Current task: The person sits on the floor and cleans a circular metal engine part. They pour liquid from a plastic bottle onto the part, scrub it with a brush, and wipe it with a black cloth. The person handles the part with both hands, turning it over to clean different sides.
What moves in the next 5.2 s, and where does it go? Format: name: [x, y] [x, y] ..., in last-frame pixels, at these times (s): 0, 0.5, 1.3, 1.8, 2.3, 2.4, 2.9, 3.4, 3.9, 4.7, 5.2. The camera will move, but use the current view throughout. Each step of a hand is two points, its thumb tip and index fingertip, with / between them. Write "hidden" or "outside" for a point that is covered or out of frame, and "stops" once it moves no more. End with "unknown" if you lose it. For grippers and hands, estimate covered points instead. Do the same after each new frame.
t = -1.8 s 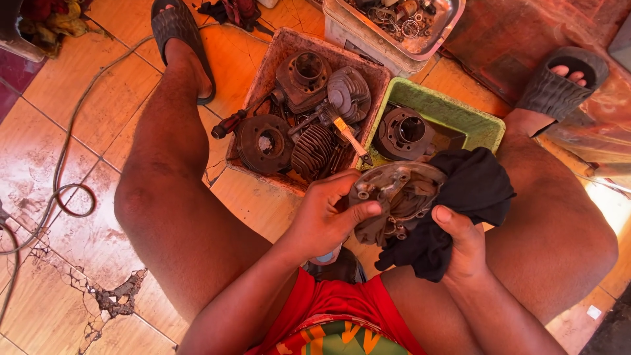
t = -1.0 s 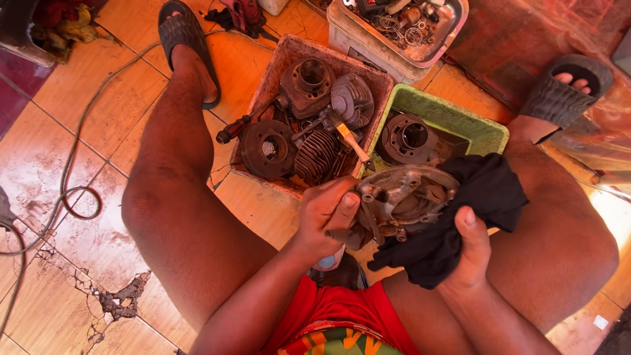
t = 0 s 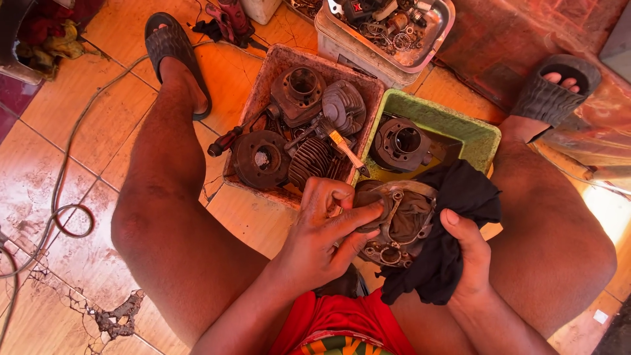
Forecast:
circular metal engine plate: [394, 223] [394, 224] [484, 160] [354, 215] [341, 283] [366, 287] [383, 210] [361, 212] [334, 283] [361, 241] [376, 217]
black cloth: [446, 232] [449, 230] [493, 223] [411, 214] [402, 239] [434, 243] [460, 182] [413, 193] [351, 228] [387, 258] [402, 192]
left hand: [370, 228]/[379, 205] [361, 224]/[367, 218] [395, 238]/[395, 180] [401, 252]/[417, 225] [373, 218]/[392, 215] [372, 206]/[417, 216] [355, 209]/[401, 202] [325, 188]/[373, 153] [307, 166]/[358, 146] [395, 222]/[412, 209] [322, 171]/[398, 165]
right hand: [446, 214]/[414, 191] [448, 219]/[426, 197] [569, 202]/[519, 141] [398, 233]/[405, 213] [399, 246]/[377, 223] [403, 239]/[392, 211] [446, 185]/[449, 182] [424, 179]/[413, 166] [341, 233]/[363, 254] [327, 288]/[340, 270] [399, 210]/[409, 184]

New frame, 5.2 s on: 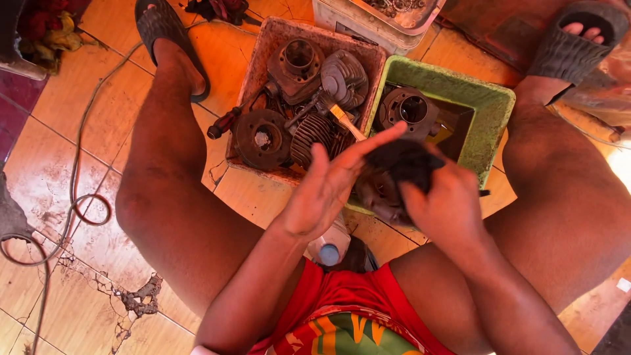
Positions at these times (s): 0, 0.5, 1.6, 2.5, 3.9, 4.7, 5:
circular metal engine plate: [380, 192] [378, 152] [322, 162] [336, 167] [347, 160] [325, 149] [309, 143]
black cloth: [406, 166] [419, 165] [353, 141] [382, 152] [349, 180] [362, 141] [365, 199]
left hand: [312, 146]/[397, 135] [391, 192]/[375, 131] [307, 148]/[332, 129] [298, 155]/[336, 115] [318, 154]/[353, 114] [313, 158]/[318, 98] [279, 147]/[283, 90]
right hand: [404, 184]/[414, 156] [414, 156]/[415, 140] [368, 158]/[342, 125] [380, 164]/[380, 118] [358, 215]/[330, 176] [384, 187]/[352, 149] [392, 204]/[360, 178]

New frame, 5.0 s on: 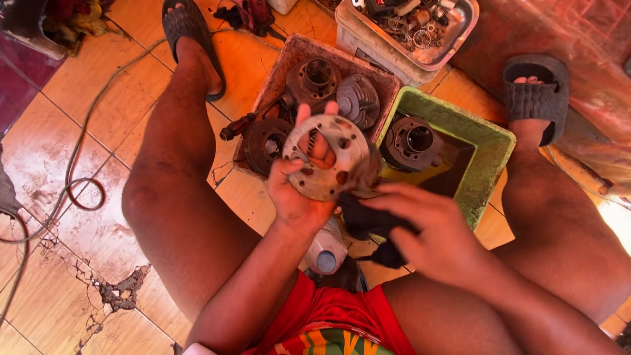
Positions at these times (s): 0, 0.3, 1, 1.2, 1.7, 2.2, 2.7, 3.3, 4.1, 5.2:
circular metal engine plate: [326, 157] [318, 161] [354, 191] [349, 188] [355, 194] [351, 194] [346, 191] [353, 195] [350, 199] [389, 183]
black cloth: [373, 217] [416, 197] [417, 183] [417, 183] [431, 173] [418, 175] [397, 174] [396, 168] [414, 182] [354, 185]
left hand: [299, 157]/[308, 104] [287, 164]/[301, 109] [326, 182]/[361, 140] [318, 179]/[354, 138] [325, 183]/[359, 145] [324, 178]/[352, 144] [320, 171]/[347, 143] [326, 167]/[355, 145] [313, 172]/[357, 151] [331, 155]/[347, 174]
right hand: [397, 226]/[371, 196] [486, 150]/[445, 144] [459, 161]/[413, 143] [433, 172]/[427, 148] [423, 185]/[436, 162] [411, 192]/[418, 168] [404, 204]/[392, 169] [394, 176]/[383, 177] [456, 171]/[420, 155] [425, 153]/[410, 144]

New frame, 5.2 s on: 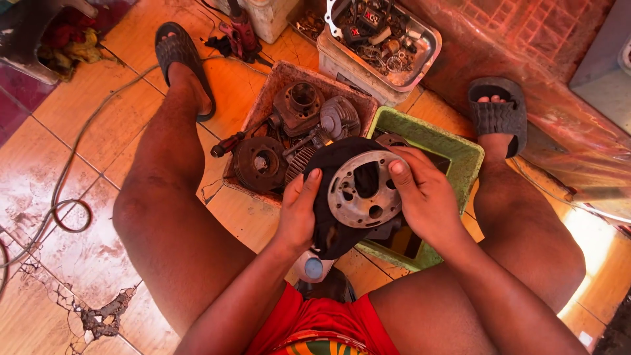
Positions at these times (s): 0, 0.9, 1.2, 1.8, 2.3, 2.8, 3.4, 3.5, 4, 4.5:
circular metal engine plate: [367, 188] [410, 174] [415, 134] [465, 125] [417, 146] [398, 158] [386, 161] [386, 168] [383, 172] [394, 180]
black cloth: [335, 192] [353, 197] [353, 163] [356, 174] [366, 183] [340, 183] [367, 188] [365, 189] [359, 189] [353, 183]
left hand: [313, 166]/[328, 182] [367, 207]/[350, 154] [388, 155]/[376, 120] [333, 183]/[355, 153] [371, 176]/[361, 140] [335, 179]/[330, 172] [345, 184]/[362, 158] [342, 188]/[357, 167] [336, 193]/[339, 194] [335, 179]/[321, 191]
right hand: [395, 159]/[383, 153] [474, 161]/[432, 151] [500, 106]/[433, 105] [538, 101]/[515, 97] [467, 169]/[459, 162] [461, 176]/[441, 165] [422, 163]/[413, 165] [425, 170]/[413, 169] [424, 185]/[409, 184] [416, 190]/[400, 189]

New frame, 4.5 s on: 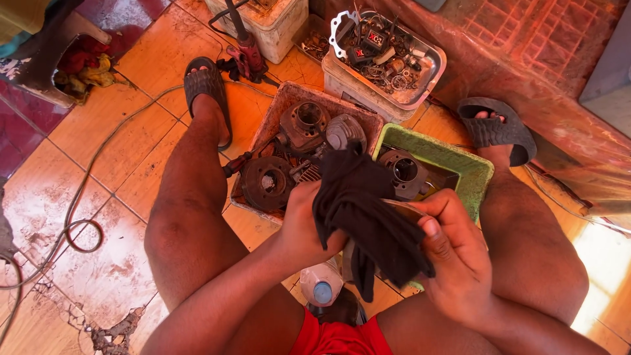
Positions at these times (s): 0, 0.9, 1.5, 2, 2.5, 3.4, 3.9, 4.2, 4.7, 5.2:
circular metal engine plate: [404, 209] [411, 249] [378, 190] [403, 233] [412, 247] [400, 206] [410, 229] [426, 175] [411, 206] [426, 191]
black cloth: [363, 212] [372, 234] [328, 192] [362, 220] [368, 232] [348, 209] [364, 221] [322, 206] [375, 218] [372, 208]
left hand: [344, 207]/[330, 220] [389, 240]/[391, 220] [315, 180]/[320, 195] [346, 219]/[362, 207] [345, 234]/[357, 231] [338, 204]/[343, 215] [339, 217]/[343, 219] [334, 217]/[346, 211] [363, 219]/[371, 201] [358, 214]/[363, 218]
right hand: [427, 221]/[410, 217] [466, 204]/[413, 220] [408, 203]/[400, 227] [392, 186]/[414, 232] [399, 197]/[420, 248] [420, 188]/[390, 191] [395, 202]/[409, 225] [469, 171]/[432, 166] [430, 174]/[438, 204] [469, 165]/[455, 186]

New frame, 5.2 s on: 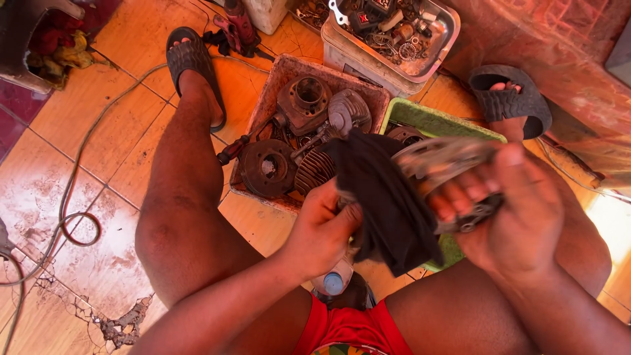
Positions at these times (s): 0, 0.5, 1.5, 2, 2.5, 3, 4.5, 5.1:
circular metal engine plate: [449, 182] [410, 147] [462, 194] [425, 199] [425, 219] [416, 211] [434, 227] [417, 240]
black cloth: [385, 200] [385, 206] [373, 228] [371, 214] [371, 210] [379, 216] [328, 192] [363, 201]
left hand: [369, 206]/[375, 211] [382, 203]/[395, 195] [360, 232]/[339, 234] [355, 202]/[360, 208] [376, 222]/[378, 203] [379, 211]/[364, 217] [326, 200]/[323, 210] [380, 212]/[351, 221]
right hand: [501, 153]/[483, 176] [481, 158]/[446, 188] [548, 175]/[495, 174] [461, 159]/[453, 198] [413, 180]/[434, 224] [441, 180]/[422, 180] [467, 165]/[414, 172] [431, 176]/[392, 172]

